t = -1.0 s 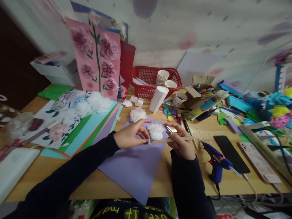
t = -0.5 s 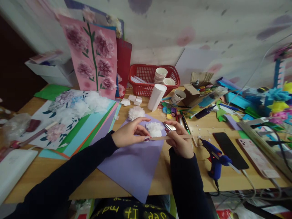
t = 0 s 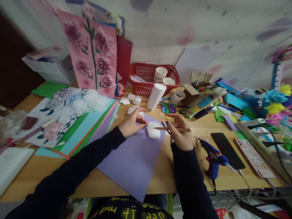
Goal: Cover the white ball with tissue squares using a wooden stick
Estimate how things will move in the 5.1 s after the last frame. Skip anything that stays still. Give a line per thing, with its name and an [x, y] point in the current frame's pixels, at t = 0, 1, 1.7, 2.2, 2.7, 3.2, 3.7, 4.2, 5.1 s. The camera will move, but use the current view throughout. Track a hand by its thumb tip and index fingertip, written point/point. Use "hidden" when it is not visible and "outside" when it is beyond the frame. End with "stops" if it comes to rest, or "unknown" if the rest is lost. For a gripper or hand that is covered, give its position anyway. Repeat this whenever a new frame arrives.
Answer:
wooden stick: [172, 129] [164, 126] [165, 128] [168, 129] [171, 129] [175, 127] [180, 131] [177, 136] [158, 163]
white tissue square: hidden hidden hidden hidden hidden hidden hidden [99, 100] [143, 137]
left hand: [144, 126]/[147, 112] [143, 128]/[147, 114] [144, 130]/[145, 117] [144, 130]/[144, 118] [112, 107]/[117, 106] [98, 107]/[98, 102] [98, 103]/[101, 102] [100, 101]/[102, 101] [141, 135]/[143, 137]
right hand: [165, 122]/[168, 117] [157, 121]/[160, 115] [159, 121]/[162, 116] [161, 122]/[164, 117] [164, 121]/[166, 117] [170, 118]/[172, 114] [172, 120]/[174, 116] [173, 127]/[173, 123] [153, 159]/[154, 155]

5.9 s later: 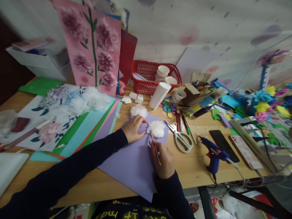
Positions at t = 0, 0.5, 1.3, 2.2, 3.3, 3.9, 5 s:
wooden stick: [156, 149] [151, 145] [152, 145] [162, 155] [187, 156] [176, 127] [172, 128]
white tissue square: hidden hidden hidden hidden [141, 125] [153, 127] [153, 127]
left hand: [144, 132]/[147, 125] [145, 137]/[145, 122] [144, 138]/[146, 126] [127, 111]/[129, 112] [141, 124]/[140, 122] [154, 127]/[153, 125] [151, 127]/[154, 127]
right hand: [153, 145]/[151, 144] [150, 142]/[148, 144] [150, 141]/[148, 145] [162, 153]/[156, 153] [194, 151]/[178, 151] [183, 116]/[171, 126] [172, 119]/[166, 127]

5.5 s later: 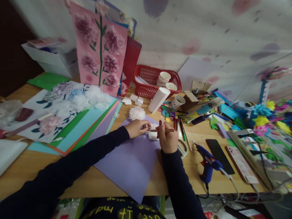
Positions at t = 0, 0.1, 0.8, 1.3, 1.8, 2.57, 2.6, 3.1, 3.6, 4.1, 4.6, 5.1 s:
wooden stick: [161, 130] [160, 130] [149, 129] [163, 128] [151, 129] [176, 133] [176, 133] [181, 135] [163, 164] [153, 143] [152, 144] [147, 142]
white tissue square: hidden hidden hidden hidden hidden hidden hidden hidden [142, 137] [147, 133] [146, 131] [145, 132]
left hand: [147, 129]/[150, 130] [146, 130]/[150, 130] [143, 142]/[146, 128] [145, 141]/[144, 126] [143, 139]/[145, 126] [126, 114]/[125, 116] [122, 109]/[119, 112] [106, 101]/[106, 102] [139, 134]/[139, 134] [145, 130]/[147, 131] [141, 136]/[142, 129] [140, 141]/[140, 131]
right hand: [161, 123]/[158, 132] [160, 123]/[157, 132] [149, 117]/[151, 125] [163, 117]/[159, 128] [154, 118]/[153, 127] [180, 123]/[167, 131] [181, 124]/[167, 131] [186, 126]/[171, 131] [160, 158]/[153, 156] [154, 142]/[151, 144] [150, 139]/[148, 141] [143, 135]/[146, 142]

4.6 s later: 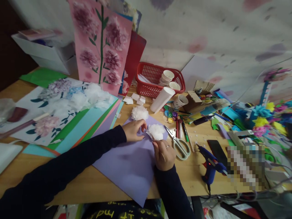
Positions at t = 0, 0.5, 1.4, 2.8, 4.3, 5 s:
left hand: [143, 137]/[145, 130] [143, 143]/[143, 132] [143, 145]/[142, 134] [143, 144]/[140, 138] stops
right hand: [154, 142]/[152, 143] [147, 138]/[149, 144] [156, 144]/[153, 146] [156, 145]/[152, 149] [152, 148]/[150, 143] [152, 142]/[149, 141]

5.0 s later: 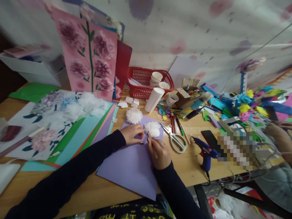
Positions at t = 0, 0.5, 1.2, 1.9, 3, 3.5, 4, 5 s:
wooden stick: [151, 145] [155, 146] [156, 144] [156, 145] [185, 155] hidden hidden [169, 130]
white tissue square: hidden hidden hidden hidden hidden hidden [103, 106] [153, 127]
left hand: [142, 142]/[141, 139] [142, 143]/[140, 139] [143, 143]/[146, 133] [142, 143]/[146, 132] [92, 111]/[92, 108] [103, 106]/[102, 107] [104, 107]/[102, 105] [150, 123]/[152, 124]
right hand: [150, 140]/[147, 140] [153, 145]/[152, 143] [157, 146]/[156, 143] [159, 149]/[156, 146] [180, 146]/[180, 146] unknown

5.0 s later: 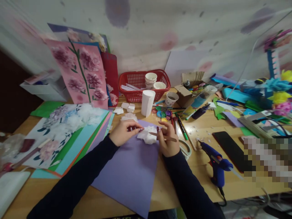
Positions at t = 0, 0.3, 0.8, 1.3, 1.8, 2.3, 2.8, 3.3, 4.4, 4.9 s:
wooden stick: [163, 136] [169, 139] [160, 140] [155, 139] [163, 138] [162, 138] [153, 130] stops
left hand: [140, 130]/[143, 130] [144, 131]/[148, 131] [142, 133]/[145, 127] [139, 150]/[139, 127] [138, 151]/[139, 127] [139, 151]/[139, 128] [138, 151]/[139, 129] [138, 151]/[140, 129] [145, 143]/[146, 132] [143, 139]/[143, 130]
right hand: [158, 130]/[159, 123] [163, 130]/[163, 125] [156, 133]/[155, 127] [152, 133]/[151, 127] [159, 130]/[162, 125] [159, 130]/[161, 126] [148, 126]/[150, 123] [148, 127]/[152, 132] [157, 124]/[156, 128] [160, 123]/[160, 130]

